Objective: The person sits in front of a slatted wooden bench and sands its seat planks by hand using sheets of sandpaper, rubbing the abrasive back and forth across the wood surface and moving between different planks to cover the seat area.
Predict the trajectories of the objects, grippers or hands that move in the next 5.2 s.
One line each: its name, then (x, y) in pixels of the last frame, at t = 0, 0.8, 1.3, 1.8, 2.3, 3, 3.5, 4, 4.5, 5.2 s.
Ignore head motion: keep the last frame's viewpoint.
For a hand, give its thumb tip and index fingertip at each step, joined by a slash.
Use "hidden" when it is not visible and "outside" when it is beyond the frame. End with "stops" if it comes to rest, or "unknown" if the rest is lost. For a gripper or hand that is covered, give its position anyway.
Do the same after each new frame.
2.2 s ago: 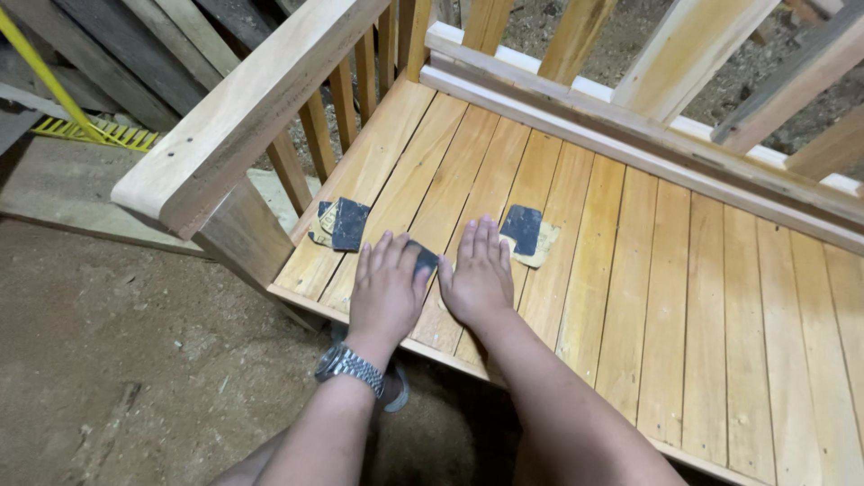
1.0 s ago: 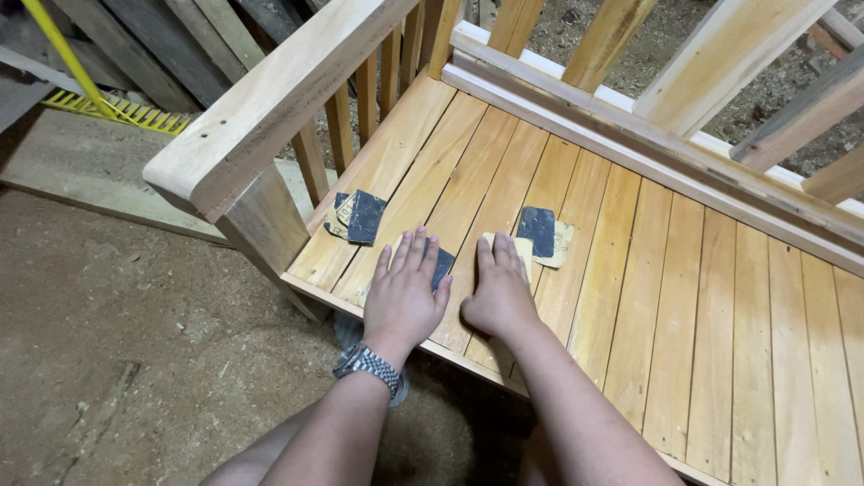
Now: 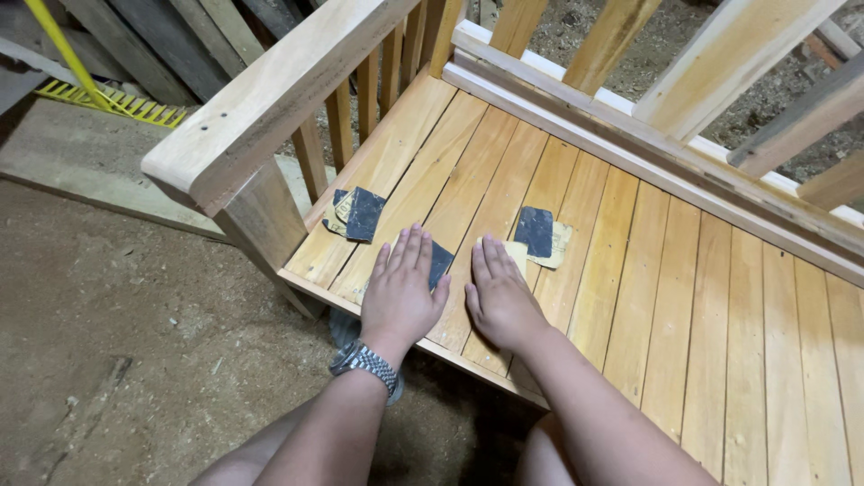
tan sandpaper sheet: (508, 262) (518, 230) (508, 231) (492, 234) (484, 246) (523, 233) (509, 253) (500, 270) (493, 260) (496, 224)
dark and tan folded sandpaper: (429, 262) (429, 260) (430, 259) (429, 261) (429, 255) (443, 258) (454, 252) (448, 271) (440, 270) (445, 229)
left hand: (445, 274)/(423, 232) (443, 273)/(423, 230) (444, 274)/(424, 230) (444, 273)/(423, 230) (443, 268)/(423, 226) (456, 277)/(444, 237) (466, 273)/(462, 229) (468, 296)/(466, 251) (455, 312)/(447, 265) (462, 259)/(454, 218)
right hand: (466, 285)/(478, 243) (472, 242)/(487, 206) (464, 268)/(477, 223) (456, 273)/(468, 230) (460, 298)/(459, 252) (483, 274)/(491, 232) (479, 303)/(485, 257) (481, 327)/(480, 276) (469, 313)/(471, 265) (464, 264)/(470, 222)

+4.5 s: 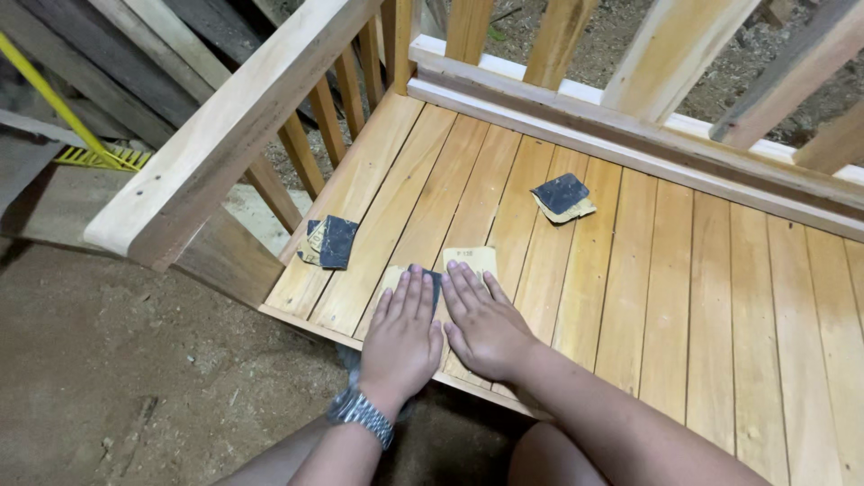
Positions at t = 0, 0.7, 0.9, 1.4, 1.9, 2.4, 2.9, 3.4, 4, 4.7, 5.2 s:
tan sandpaper sheet: (470, 267) (469, 230) (467, 257) (469, 253) (474, 251) (478, 227) (484, 211) stops
dark and tan folded sandpaper: (414, 285) (418, 242) (416, 264) (419, 253) (427, 245) (431, 230) (436, 215) (440, 210) (444, 205) (426, 204) (423, 208)
left hand: (434, 325)/(422, 279) (437, 270)/(426, 230) (433, 299)/(425, 255) (442, 283)/(429, 244) (451, 271)/(435, 234) (461, 256)/(444, 219) (465, 240)/(448, 205) (473, 237)/(455, 202) (476, 230)/(455, 195) (462, 223)/(438, 191) (461, 231)/(434, 197)
right hand: (450, 324)/(448, 275) (441, 275)/(444, 232) (448, 313)/(445, 263) (448, 307)/(447, 262) (454, 307)/(454, 262) (456, 269)/(458, 229) (458, 250)/(462, 212) (465, 252)/(469, 208) (465, 247)/(468, 204) (452, 246)/(467, 201) (455, 233)/(469, 194)

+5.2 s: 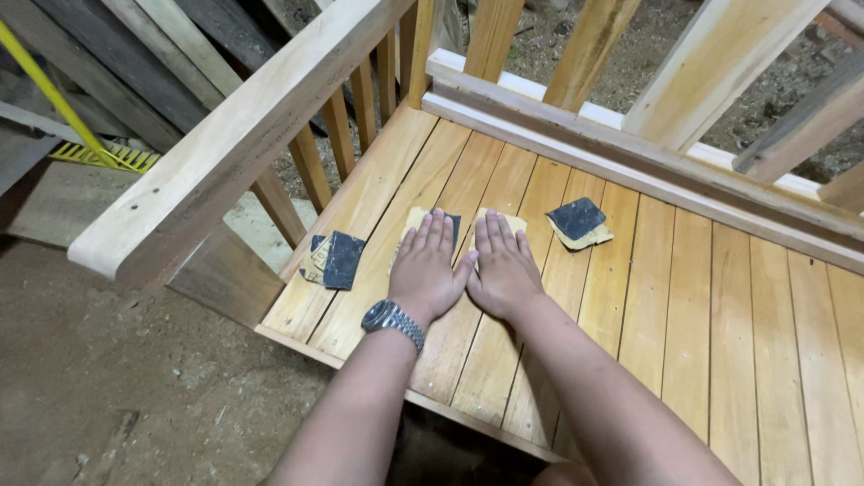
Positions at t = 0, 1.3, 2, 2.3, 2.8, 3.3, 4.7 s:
tan sandpaper sheet: (501, 231) (486, 254) (504, 245) (504, 250) (492, 251) (476, 247) (449, 274)
dark and tan folded sandpaper: (433, 228) (439, 219) (449, 240) (451, 238) (440, 234) (426, 236) (381, 251)
left hand: (473, 254)/(446, 216) (474, 243)/(451, 207) (492, 268)/(465, 229) (491, 258)/(465, 220) (473, 253)/(450, 219) (455, 255)/(434, 223) (387, 281)/(376, 243)
right hand: (467, 255)/(482, 216) (465, 297)/(471, 250) (472, 278)/(485, 236) (479, 280)/(485, 239) (467, 287)/(470, 241) (455, 281)/(456, 239) (430, 314)/(431, 268)

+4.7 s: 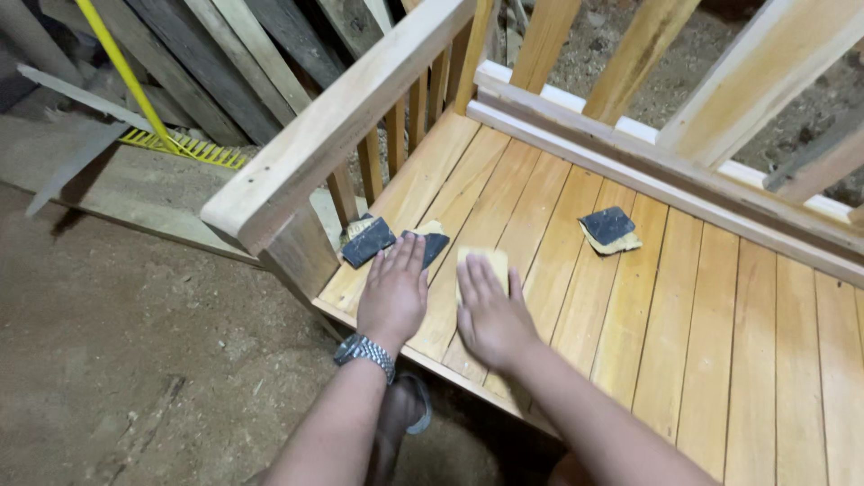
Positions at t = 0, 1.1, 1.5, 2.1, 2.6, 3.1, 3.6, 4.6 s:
tan sandpaper sheet: (482, 270) (471, 292) (471, 267) (464, 270) (459, 271) (482, 276) (506, 256) (547, 277)
dark and tan folded sandpaper: (423, 244) (414, 242) (417, 244) (419, 245) (421, 244) (432, 244) (435, 236) (462, 274)
left hand: (426, 271)/(418, 237) (418, 269)/(414, 240) (422, 270)/(417, 239) (422, 272)/(420, 243) (425, 277)/(422, 245) (439, 277)/(434, 242) (443, 269)/(439, 234) (493, 319)/(477, 274)
right hand: (463, 305)/(466, 264) (451, 331)/(453, 284) (445, 299)/(452, 256) (432, 304)/(442, 261) (426, 305)/(434, 263) (455, 308)/(466, 267) (474, 280)/(492, 243) (515, 299)/(534, 265)

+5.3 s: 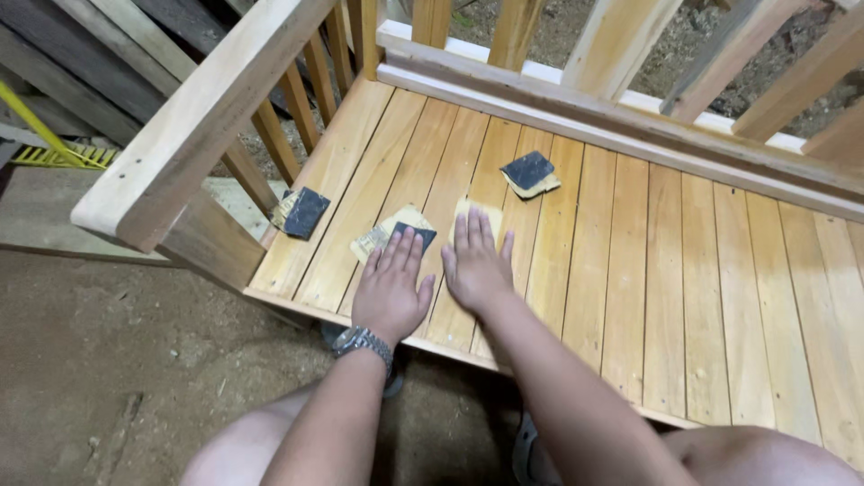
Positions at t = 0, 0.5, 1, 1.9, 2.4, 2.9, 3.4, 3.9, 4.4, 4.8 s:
tan sandpaper sheet: (478, 223) (462, 243) (469, 236) (499, 270) (509, 280) (542, 306) (549, 304) (551, 304) (549, 305) (550, 262)
dark and tan folded sandpaper: (397, 236) (398, 236) (399, 236) (399, 237) (398, 237) (399, 239) (467, 286) (459, 301) (462, 292) (457, 284)
left hand: (429, 277)/(416, 237) (424, 271)/(415, 237) (423, 272)/(416, 238) (421, 271)/(414, 237) (421, 271)/(413, 235) (410, 261)/(412, 241) (497, 327)/(481, 290) (500, 348)/(472, 295) (517, 337)/(474, 283) (498, 289)/(483, 251)
right hand: (446, 255)/(462, 221) (428, 272)/(445, 235) (439, 264)/(455, 229) (469, 299)/(487, 260) (479, 313)/(494, 273) (512, 335)/(529, 296) (521, 334)/(536, 292) (522, 336)/(530, 293) (517, 336)/(530, 292) (510, 284)/(528, 245)

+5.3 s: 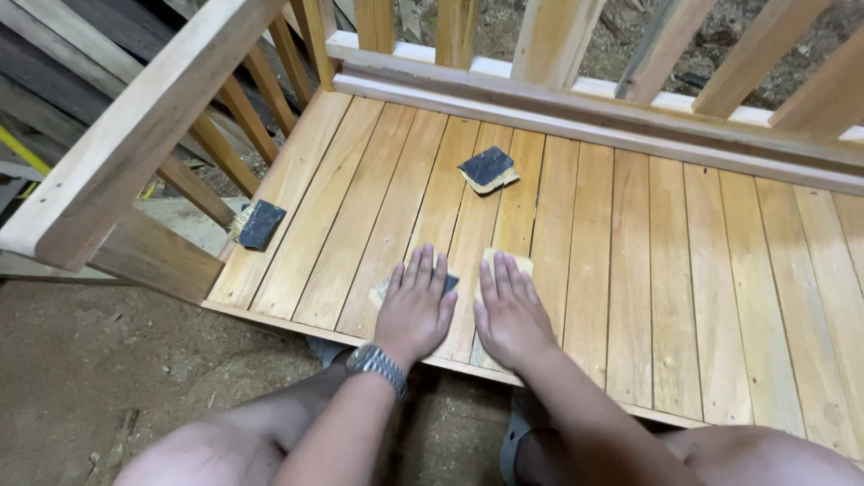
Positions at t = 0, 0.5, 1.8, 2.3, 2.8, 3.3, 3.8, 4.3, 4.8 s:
tan sandpaper sheet: (506, 271) (503, 288) (509, 259) (511, 265) (508, 261) (505, 265) (500, 266) (484, 266) (475, 276)
left hand: (453, 294)/(438, 255) (460, 300)/(437, 258) (472, 279)/(440, 241) (465, 280)/(445, 243) (469, 285)/(450, 247) (468, 288)/(451, 249) (465, 290)/(450, 251) (448, 275)/(432, 238) (447, 277)/(432, 242)
right hand: (476, 306)/(487, 264) (473, 328)/(481, 282) (479, 290)/(488, 252) (480, 297)/(491, 258) (478, 294)/(487, 253) (477, 302)/(482, 260) (470, 301)/(480, 260) (462, 305)/(467, 261) (453, 316)/(456, 271)

